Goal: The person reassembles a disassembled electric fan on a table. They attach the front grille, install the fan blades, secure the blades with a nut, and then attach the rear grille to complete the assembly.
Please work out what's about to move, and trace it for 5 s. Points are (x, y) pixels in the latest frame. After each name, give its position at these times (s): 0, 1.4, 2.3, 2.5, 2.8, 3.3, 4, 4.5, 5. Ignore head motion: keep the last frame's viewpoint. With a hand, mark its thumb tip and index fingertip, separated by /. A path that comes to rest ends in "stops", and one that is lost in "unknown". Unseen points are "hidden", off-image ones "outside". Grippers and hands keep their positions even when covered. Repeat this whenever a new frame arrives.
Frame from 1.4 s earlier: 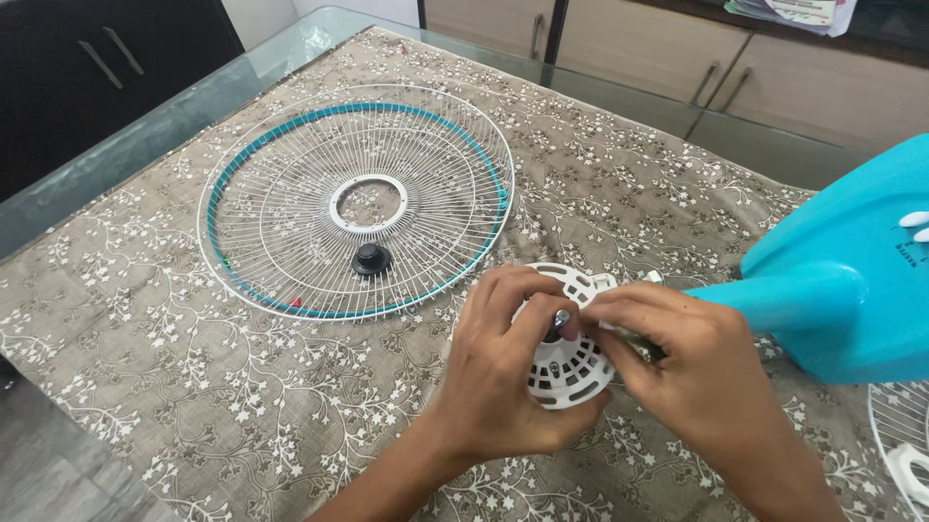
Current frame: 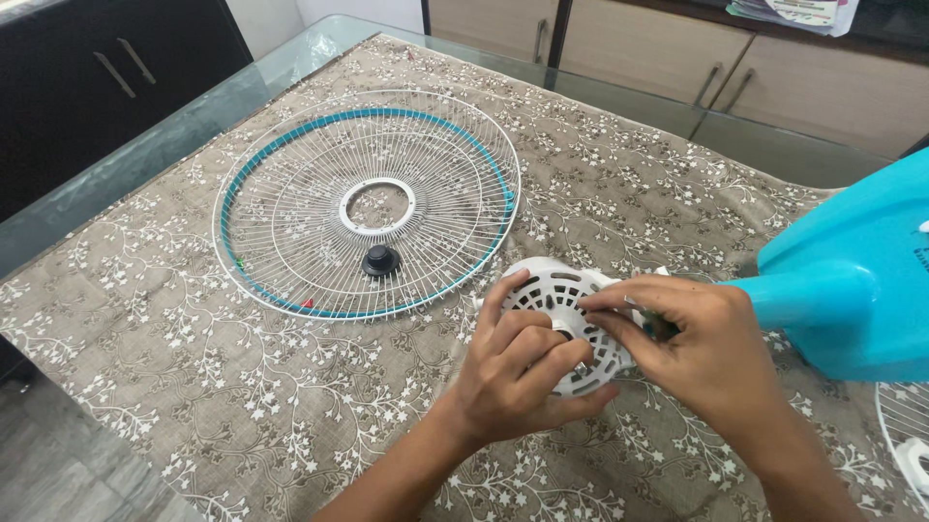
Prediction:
turquoise fan body with white motor: (784, 300) (755, 333) (752, 342) (752, 344) (759, 348) (756, 357) (750, 344) (764, 341) (762, 335)
green-handled screwdriver: (650, 322) (594, 316) (590, 316) (590, 313) (591, 314) (594, 323) (581, 341) (613, 323) (613, 329)
left hand: (616, 396)/(583, 356) (595, 385)/(580, 364) (586, 378)/(577, 358) (595, 380)/(578, 361) (594, 375)/(579, 360) (584, 378)/(575, 363) (586, 377)/(584, 359) (600, 379)/(593, 362) (609, 394)/(595, 368)
right hand: (602, 323)/(593, 296) (555, 322)/(560, 303) (558, 326)/(562, 309) (559, 326)/(561, 304) (555, 323)/(557, 299) (559, 327)/(556, 308) (573, 349)/(556, 316) (571, 328)/(566, 311) (565, 331)/(560, 309)

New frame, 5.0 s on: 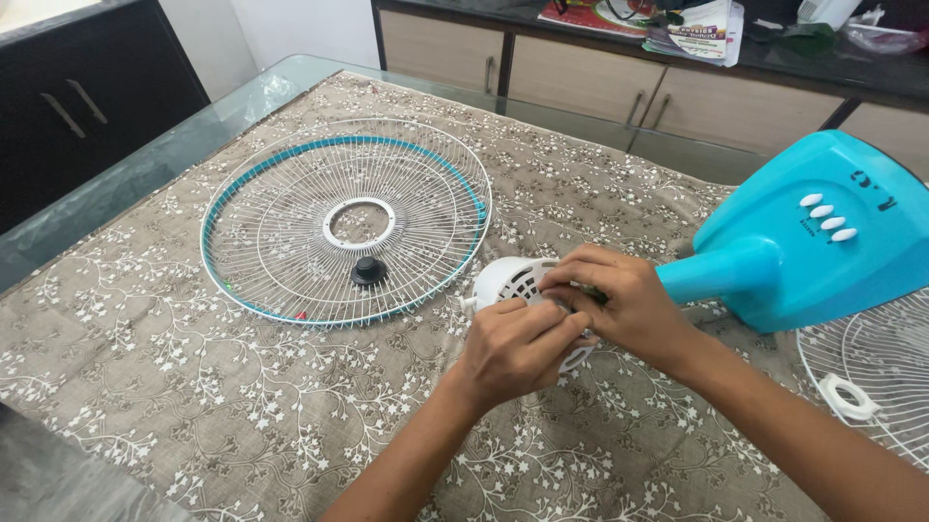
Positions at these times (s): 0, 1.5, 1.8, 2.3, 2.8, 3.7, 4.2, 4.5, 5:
turquoise fan body with white motor: (701, 277) (725, 279) (722, 281) (727, 280) (735, 287) (725, 282) (733, 302) (745, 301) (737, 290)
green-handled screwdriver: (591, 293) (558, 275) (554, 274) (565, 273) (564, 272) (628, 288) (616, 290) (609, 291) (598, 294)
left hand: (593, 343)/(580, 323) (587, 324)/(582, 320) (587, 324)/(581, 318) (592, 329)/(584, 323) (586, 326)/(579, 320) (597, 341)/(582, 331) (576, 327)/(570, 322) (593, 332)/(581, 329) (607, 345)/(589, 340)
right hand: (552, 300)/(547, 281) (542, 298)/(539, 282) (543, 294)/(536, 276) (553, 294)/(548, 283) (552, 296)/(545, 277) (582, 289)/(573, 274) (582, 278)/(598, 263) (568, 287)/(587, 272) (550, 294)/(562, 276)

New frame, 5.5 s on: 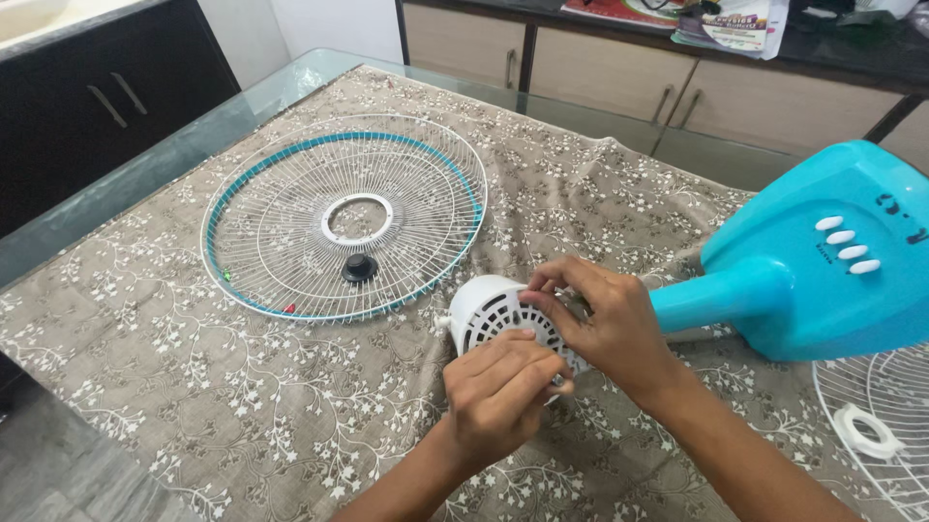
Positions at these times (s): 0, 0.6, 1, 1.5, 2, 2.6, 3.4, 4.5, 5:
green-handled screwdriver: (575, 303) (604, 330) (602, 329) (601, 329) (599, 328) (594, 333) (566, 330) (550, 314) (554, 317)
right hand: (526, 304)/(537, 287) (555, 335)/(545, 317) (546, 323)/(553, 307) (544, 321)/(556, 307) (553, 327)/(544, 307) (557, 333)/(536, 312) (563, 340)/(528, 317) (559, 323)/(543, 299) (545, 319)/(537, 294)

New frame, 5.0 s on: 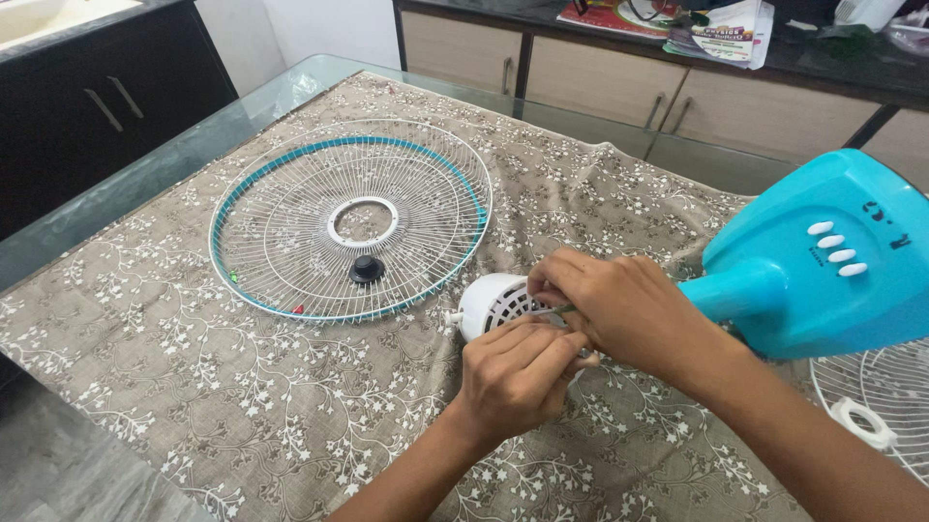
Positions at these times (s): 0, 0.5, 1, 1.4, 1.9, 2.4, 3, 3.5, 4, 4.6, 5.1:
turquoise fan body with white motor: (714, 296) (721, 298) (718, 295) (721, 294) (725, 295) (726, 298) (711, 290) (722, 273) stops
green-handled screwdriver: (563, 309) (578, 322) (572, 294) (557, 297) (565, 295) (567, 322) (681, 327) hidden hidden (586, 385) (692, 412)
left hand: (595, 349)/(581, 339) (584, 356)/(578, 343) (595, 351)/(580, 338) (592, 352)/(579, 339) (584, 353)/(582, 340) (595, 355)/(582, 341) (577, 262)/(574, 260) (585, 193)/(586, 213) (585, 243)/(590, 231) (508, 395)/(508, 377) (439, 319)/(444, 314)
right hand: (554, 311)/(547, 287) (556, 332)/(542, 303) (549, 309)/(549, 290) (557, 310)/(548, 290) (555, 304)/(548, 288) (565, 319)/(549, 301) (658, 318)/(654, 300) (626, 402)/(632, 388) (603, 401)/(608, 393) (570, 378)/(578, 355) (682, 413)/(685, 373)

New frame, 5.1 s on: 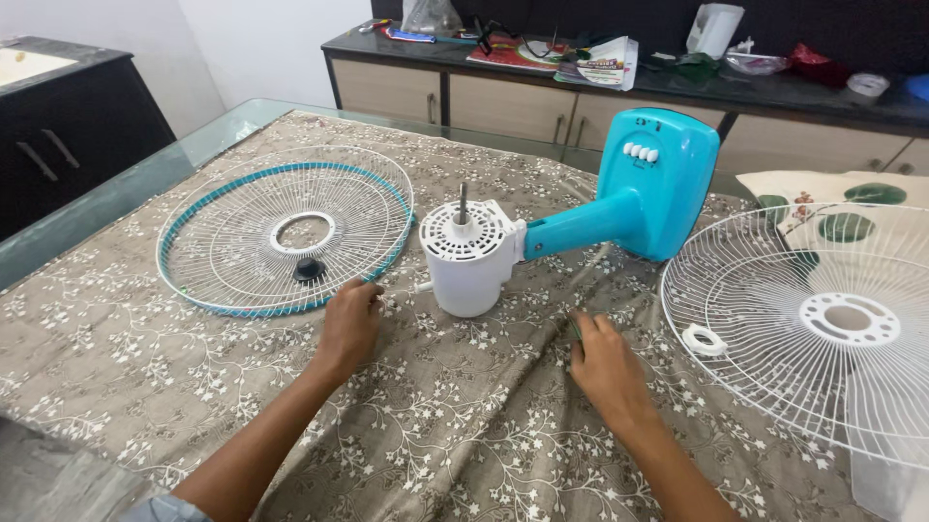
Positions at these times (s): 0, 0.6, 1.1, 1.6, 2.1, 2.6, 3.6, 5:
green-handled screwdriver: (578, 336) (589, 357) stops
white wire fan grille: (849, 319) (849, 319) (856, 315) (908, 296) (823, 204) (590, 199) (461, 228) (473, 235)
white plastic ring nut: (704, 341) (704, 341) (716, 327) (815, 316) outside (812, 284) (633, 214) (638, 190)
left hand: (374, 299)/(379, 295) (519, 301)/(510, 315) (705, 326)/(682, 338) (732, 303)/(719, 270) (586, 201)/(569, 141) (378, 207)/(364, 156) (327, 283)/(342, 281) (326, 279)/(341, 292)
right hand: (576, 344)/(577, 314) (728, 336)/(712, 294) (717, 351)/(703, 320) (781, 338)/(799, 309) outside (805, 244)/(784, 242) (633, 153)/(596, 185) (612, 147)/(600, 171)

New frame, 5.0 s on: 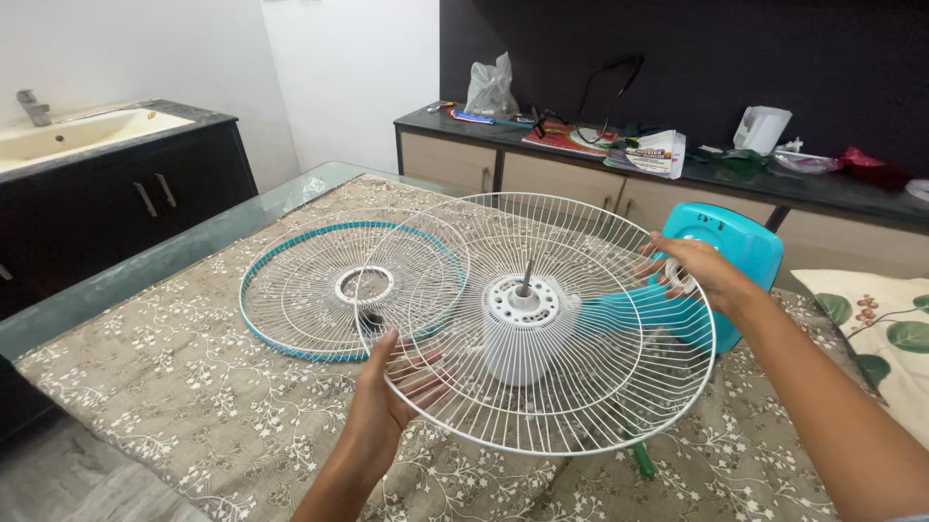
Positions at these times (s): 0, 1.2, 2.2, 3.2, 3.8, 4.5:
white plastic ring nut: (678, 274) (528, 254) (519, 289) stops
left hand: (392, 327)/(396, 341) (348, 298)/(408, 293) (361, 297)/(426, 278) stops
right hand: (654, 233)/(641, 253) (536, 283)/(499, 251) (530, 308)/(489, 287) (503, 306)/(527, 278) (538, 300)/(501, 285) (535, 305)/(510, 278)

